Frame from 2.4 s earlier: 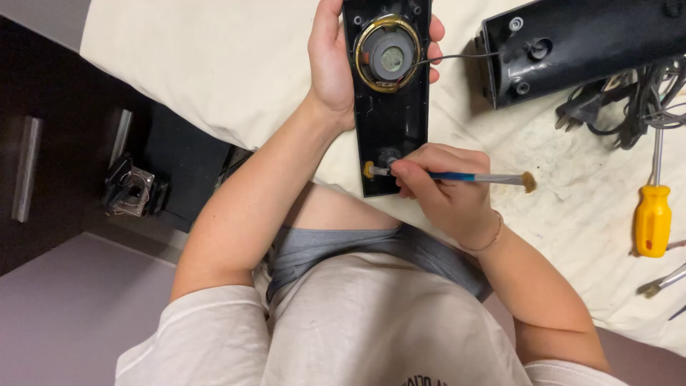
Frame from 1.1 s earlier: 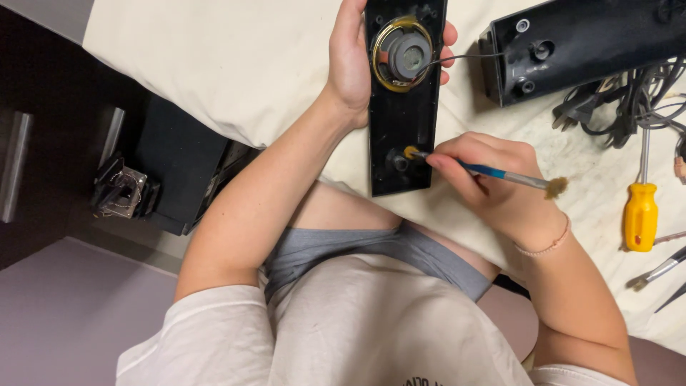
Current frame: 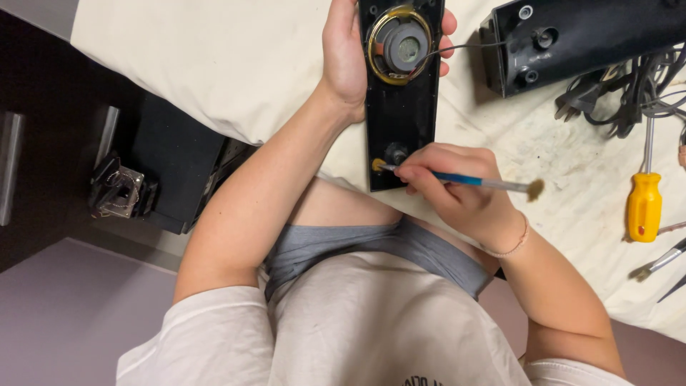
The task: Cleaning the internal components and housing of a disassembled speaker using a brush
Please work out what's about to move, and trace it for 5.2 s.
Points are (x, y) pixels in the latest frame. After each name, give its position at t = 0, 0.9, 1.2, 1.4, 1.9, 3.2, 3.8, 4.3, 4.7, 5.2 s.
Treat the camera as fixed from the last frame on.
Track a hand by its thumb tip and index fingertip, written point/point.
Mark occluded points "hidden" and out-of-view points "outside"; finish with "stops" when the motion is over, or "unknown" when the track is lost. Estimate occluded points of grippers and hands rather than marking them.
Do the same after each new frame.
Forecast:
blue double-ended brush: (458, 178) (461, 210) (458, 206) (467, 192) (457, 212) (484, 150) (487, 172) (481, 135) (482, 174) (465, 195)
left hand: outside/(442, 13) outside/(440, 18) outside/(444, 17) outside/(443, 19) outside/(443, 17) (369, 2)/(426, 19) (361, 4)/(416, 18) outside/(428, 14) outside/(430, 13) outside/(431, 12)
right hand: (406, 165)/(402, 179) (411, 185)/(400, 195) (412, 182)/(404, 194) (425, 178)/(436, 192) (421, 193)/(411, 176) (444, 118)/(448, 135) (450, 141)/(436, 140) (438, 106)/(428, 99) (437, 153)/(439, 155) (429, 169)/(430, 164)

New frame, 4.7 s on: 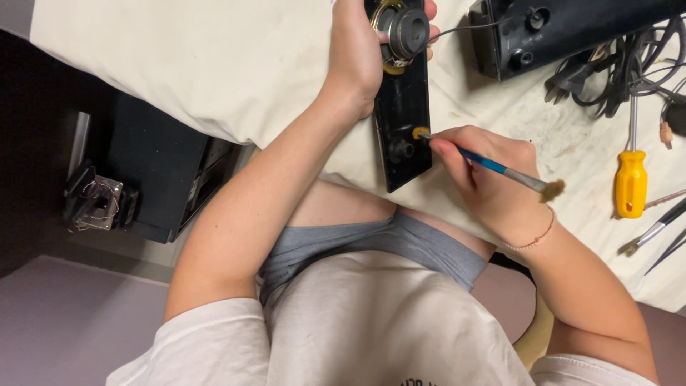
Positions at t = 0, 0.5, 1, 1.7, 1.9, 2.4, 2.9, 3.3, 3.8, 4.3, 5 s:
blue double-ended brush: (483, 162) (467, 185) (507, 170) (490, 205) (495, 199) (495, 191) (475, 187) (461, 191) (472, 149) (471, 131) (493, 168)
left hand: outside outside outside/(424, 0) outside/(430, 3) outside/(433, 4) outside/(430, 3) outside/(431, 6) outside/(426, 7) outside outside/(434, 2) outside
right hand: (436, 143)/(438, 145) (431, 160)/(431, 155) (457, 153)/(444, 165) (454, 181)/(438, 174) (460, 179)/(441, 163) (460, 166)/(446, 164) (442, 164)/(438, 172) (423, 169)/(418, 174) (432, 123)/(413, 123) (423, 119)/(405, 132) (452, 137)/(431, 143)

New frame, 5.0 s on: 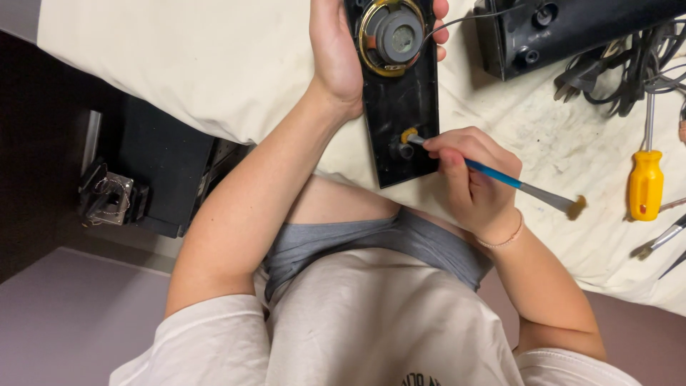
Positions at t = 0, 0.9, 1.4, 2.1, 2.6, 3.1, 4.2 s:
black speaker panel with gold-rimmed driver: (398, 79) (399, 77) (399, 77) (413, 61) (396, 65) (396, 73) (395, 80)
blue double-ended brush: (491, 173) (449, 198) (521, 175) (603, 159) stops
long black paintbrush: (677, 225) (677, 225) (677, 225) (677, 225) outside outside outside
left hand: outside (311, 16)/(369, 22) outside outside outside outside outside
right hand: (446, 142)/(426, 148) (403, 172)/(396, 163) (459, 151)/(436, 153) (658, 191)/(620, 217) outside outside outside

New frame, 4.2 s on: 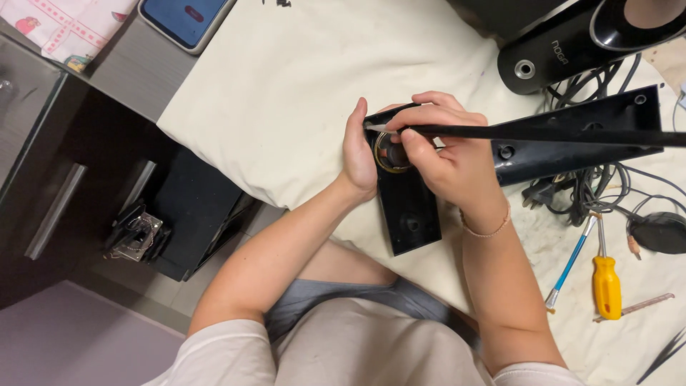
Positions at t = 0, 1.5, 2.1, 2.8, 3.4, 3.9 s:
black speaker panel with gold-rimmed driver: (404, 180) (397, 181) (388, 173) (394, 172) (389, 163) (386, 154)
long black paintbrush: (541, 134) (538, 182) (527, 189) (543, 192) (551, 179) (498, 252)
left hand: (362, 100)/(407, 114) (364, 101)/(421, 108) (345, 91)/(412, 104) (357, 98)/(418, 106) (343, 93)/(407, 98) (338, 91)/(398, 89)
right hand: (402, 128)/(393, 133) (416, 148)/(402, 144) (406, 152)/(406, 168) (460, 124)/(448, 132) (450, 159)/(435, 158) (455, 206)/(431, 184)

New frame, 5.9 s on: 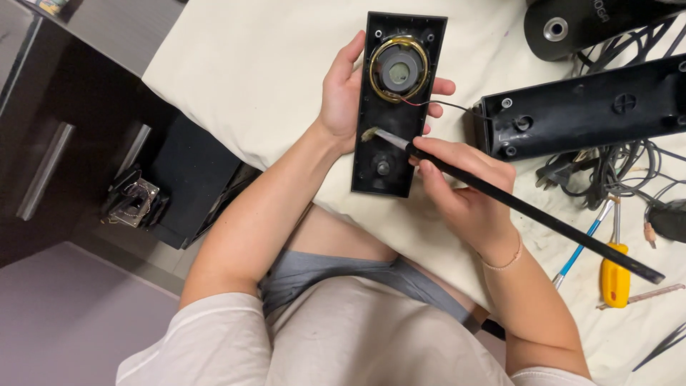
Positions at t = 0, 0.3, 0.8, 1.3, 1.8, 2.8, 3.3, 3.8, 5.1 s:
long black paintbrush: (511, 202) (521, 192) (516, 197) (537, 164) (548, 182) (537, 201) (530, 182) (540, 160) (570, 38)
left hand: (364, 33)/(431, 71) (360, 30)/(433, 69) (363, 36)/(433, 67) (366, 40)/(426, 72) (365, 40)/(428, 69) (364, 38)/(428, 67) (365, 36)/(428, 67) (362, 34)/(429, 69) (369, 29)/(441, 60)
right hand: (425, 159)/(419, 143) (416, 172)/(409, 167) (401, 191)/(391, 187) (429, 174)/(425, 182) (451, 160)/(447, 162) (432, 167)/(423, 164) (445, 163)/(436, 161) (457, 159)/(444, 165) (453, 26)/(440, 32)

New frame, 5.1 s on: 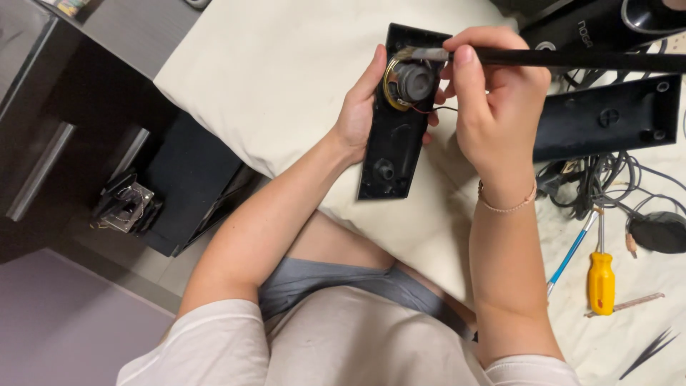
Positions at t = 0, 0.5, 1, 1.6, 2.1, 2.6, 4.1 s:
long black paintbrush: (568, 60) (555, 63) (556, 90) (563, 82) (574, 89) (576, 96) (564, 145)
left hand: (381, 45)/(445, 76) (377, 46)/(438, 89) (381, 45)/(445, 82) (382, 45)/(431, 94) (382, 45)/(439, 79) (380, 45)/(433, 87) (366, 47)/(438, 78)
right hand: (464, 45)/(450, 50) (467, 74)/(452, 97) (468, 59)/(453, 57) (444, 85)/(435, 96) (488, 70)/(471, 79) (480, 81)/(462, 87) (467, 92)/(453, 79)

